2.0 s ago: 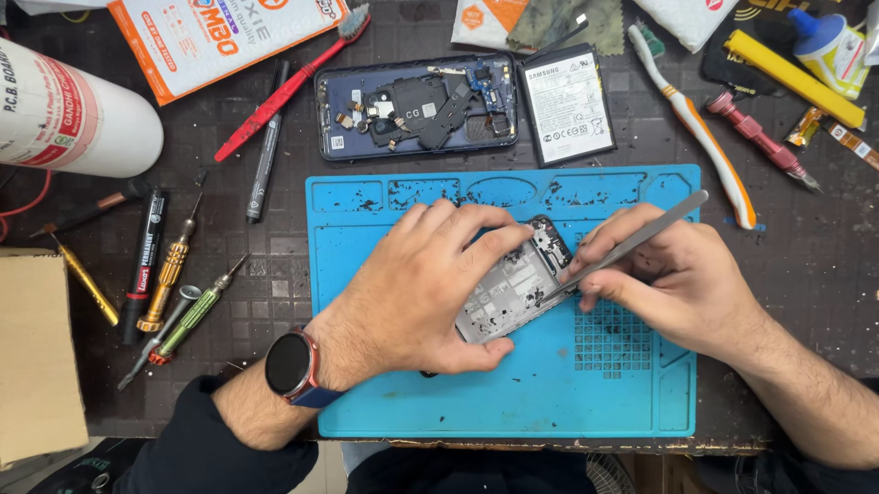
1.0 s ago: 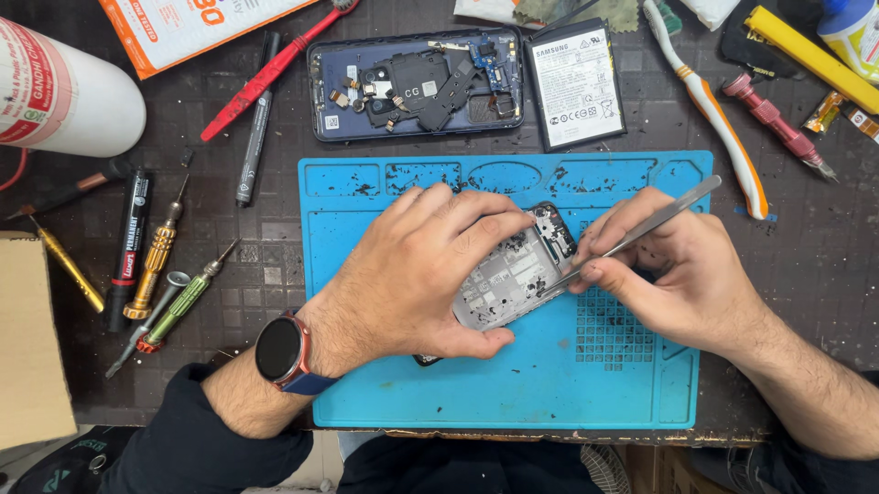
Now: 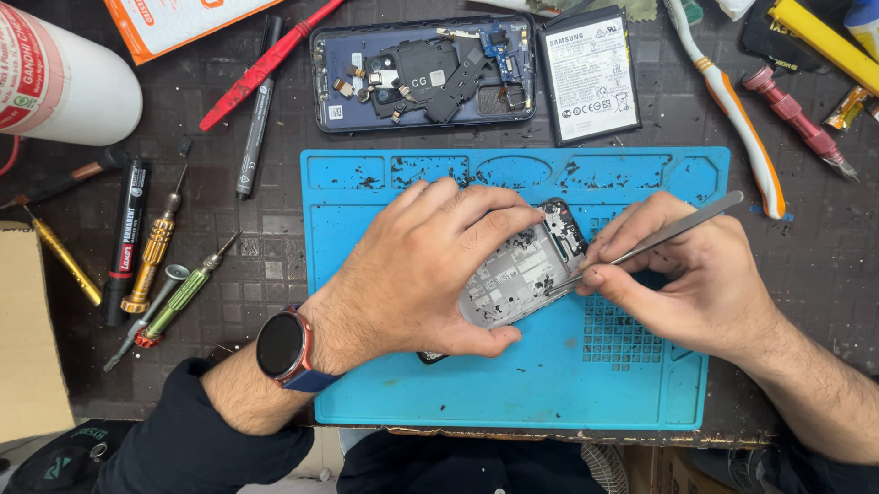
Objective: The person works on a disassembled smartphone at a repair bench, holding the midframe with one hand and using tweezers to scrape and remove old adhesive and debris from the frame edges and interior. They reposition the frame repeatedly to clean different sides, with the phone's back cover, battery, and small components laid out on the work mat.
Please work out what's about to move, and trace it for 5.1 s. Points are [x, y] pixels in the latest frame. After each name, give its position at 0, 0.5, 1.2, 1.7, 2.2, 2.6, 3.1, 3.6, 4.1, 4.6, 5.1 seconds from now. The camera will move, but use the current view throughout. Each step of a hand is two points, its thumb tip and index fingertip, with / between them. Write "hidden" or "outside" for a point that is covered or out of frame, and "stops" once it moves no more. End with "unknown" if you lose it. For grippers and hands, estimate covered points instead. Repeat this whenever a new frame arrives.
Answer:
metal tweezers: [644, 244] [645, 244] [650, 240] [647, 241] [651, 246] [652, 259] [651, 238] [649, 231] [645, 229] [645, 225] [646, 213]
right hand: [601, 272]/[612, 252] [600, 271]/[612, 246] [602, 269]/[615, 244] [601, 269]/[614, 245] [597, 274]/[614, 249] [591, 284]/[615, 260] [599, 262]/[619, 237] [600, 259]/[612, 236] [600, 259]/[611, 240] [597, 254]/[610, 233] [600, 241]/[611, 217]

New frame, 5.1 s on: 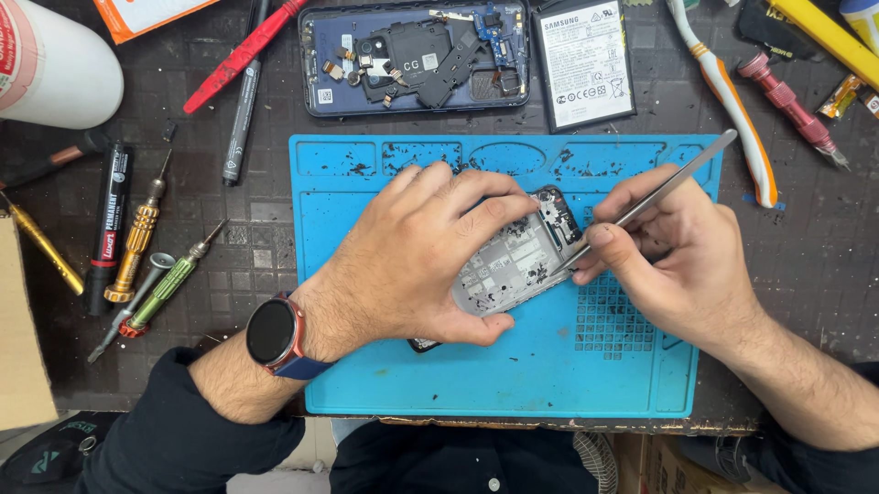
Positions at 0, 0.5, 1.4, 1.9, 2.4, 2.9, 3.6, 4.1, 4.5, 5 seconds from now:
right hand: [597, 234]/[608, 210] [598, 241]/[603, 225] [594, 236]/[602, 223] [587, 239]/[595, 229] [596, 233]/[601, 224] [595, 233]/[602, 225] [595, 236]/[601, 228] stops

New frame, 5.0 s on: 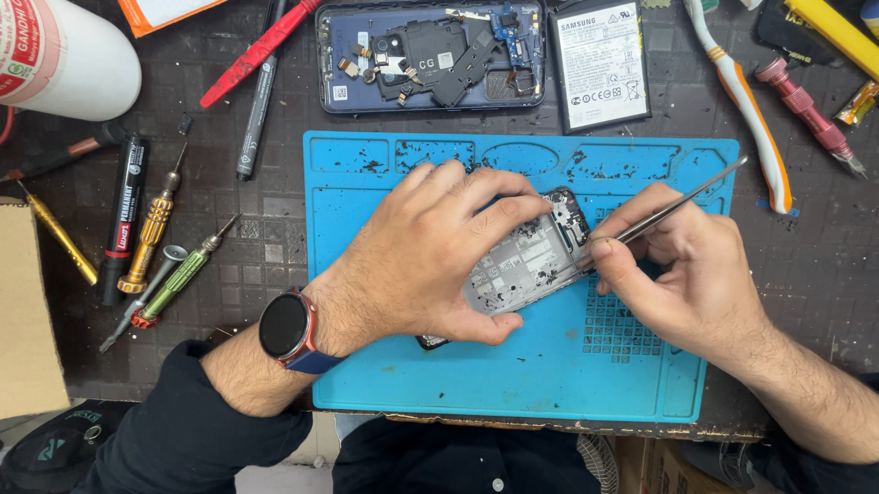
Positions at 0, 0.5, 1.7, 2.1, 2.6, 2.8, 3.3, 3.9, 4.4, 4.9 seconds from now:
metal tweezers: [651, 220] [657, 216] [659, 215] [660, 207] [656, 209] [658, 206] [651, 201] [649, 204] [650, 209] [653, 222]
left hand: [508, 321]/[536, 207] [508, 322]/[537, 207] [510, 321]/[539, 205] [507, 323]/[536, 203] [509, 327]/[542, 207] [510, 326]/[545, 206] [513, 323]/[547, 200] [520, 322]/[553, 198] [511, 322]/[546, 205] [511, 324]/[539, 208]
right hand: [603, 249]/[608, 239] [608, 240]/[617, 232] [607, 249]/[611, 238] [609, 243]/[609, 230] [607, 251]/[608, 228] [604, 254]/[609, 222] [605, 245]/[607, 219] [609, 248]/[611, 223] [613, 250]/[613, 226] [608, 262]/[609, 238]

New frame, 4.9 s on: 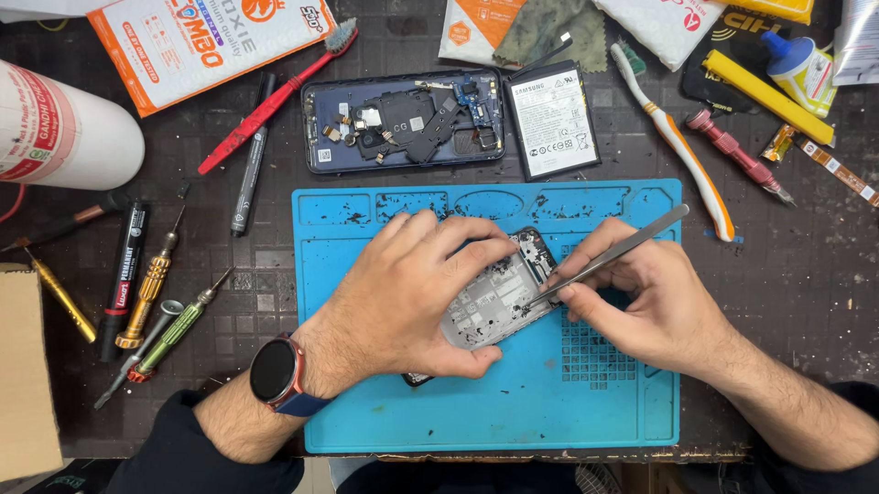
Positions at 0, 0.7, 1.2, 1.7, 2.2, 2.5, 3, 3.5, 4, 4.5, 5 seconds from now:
metal tweezers: [606, 257] [604, 256] [604, 258] [613, 259] [618, 254] [616, 252] [622, 262] [627, 274] [631, 286] [652, 262] [646, 261]
left hand: [484, 357]/[500, 252] [486, 358]/[502, 252] [483, 357]/[499, 252] [483, 356]/[499, 250] [483, 357]/[501, 252] [484, 358]/[500, 262] [512, 337]/[508, 297] [508, 327]/[495, 315] [504, 323]/[489, 316] [454, 251]/[418, 176] [519, 364]/[510, 250]
right hand: [571, 295]/[570, 273] [570, 294]/[571, 275] [568, 297]/[564, 275] [569, 297]/[568, 292] [575, 295]/[572, 282] [576, 290]/[573, 275] [581, 293]/[583, 278] [577, 304]/[588, 284] [582, 306]/[591, 291] [597, 281]/[600, 264] [591, 286]/[600, 269]

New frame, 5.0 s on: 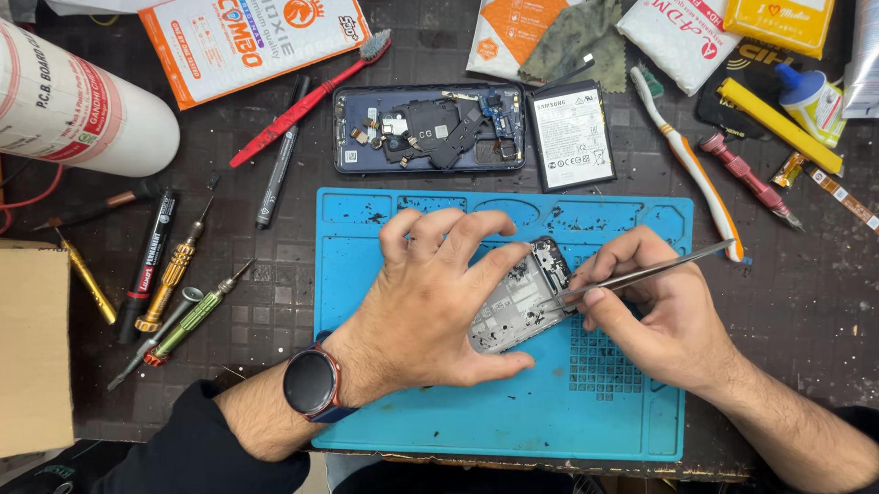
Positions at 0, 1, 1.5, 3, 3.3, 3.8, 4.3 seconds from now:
metal tweezers: [646, 272] [634, 279] [633, 283] [635, 280] [638, 292] stops
silver phone midframe: [497, 307] [500, 294] [499, 293] [487, 289] [491, 289] stops
left hand: [521, 364]/[518, 253] [519, 346]/[513, 238] [519, 346]/[512, 239] [507, 340]/[502, 237] [509, 340]/[504, 239] stops
right hand: [592, 294]/[601, 278] [590, 302]/[591, 282] [586, 309]/[585, 295] [589, 300]/[594, 293] [589, 311]/[589, 299] stops

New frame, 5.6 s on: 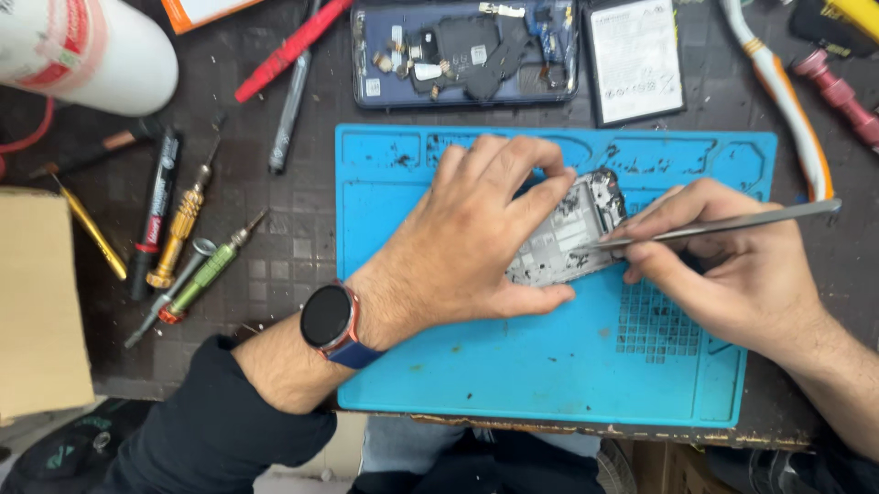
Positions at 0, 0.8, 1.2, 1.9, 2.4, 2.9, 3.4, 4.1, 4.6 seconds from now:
metal tweezers: [711, 226] [700, 225] [700, 230] [698, 229] [700, 235] [698, 244] [697, 221] [705, 230] [699, 232]
right hand: [643, 253]/[651, 237] [639, 252]/[643, 236] [635, 259]/[639, 244] [631, 260]/[629, 242] [625, 264]/[624, 246] [619, 270]/[610, 253] [633, 256]/[630, 264] [628, 258]/[632, 240] [624, 260]/[628, 244]

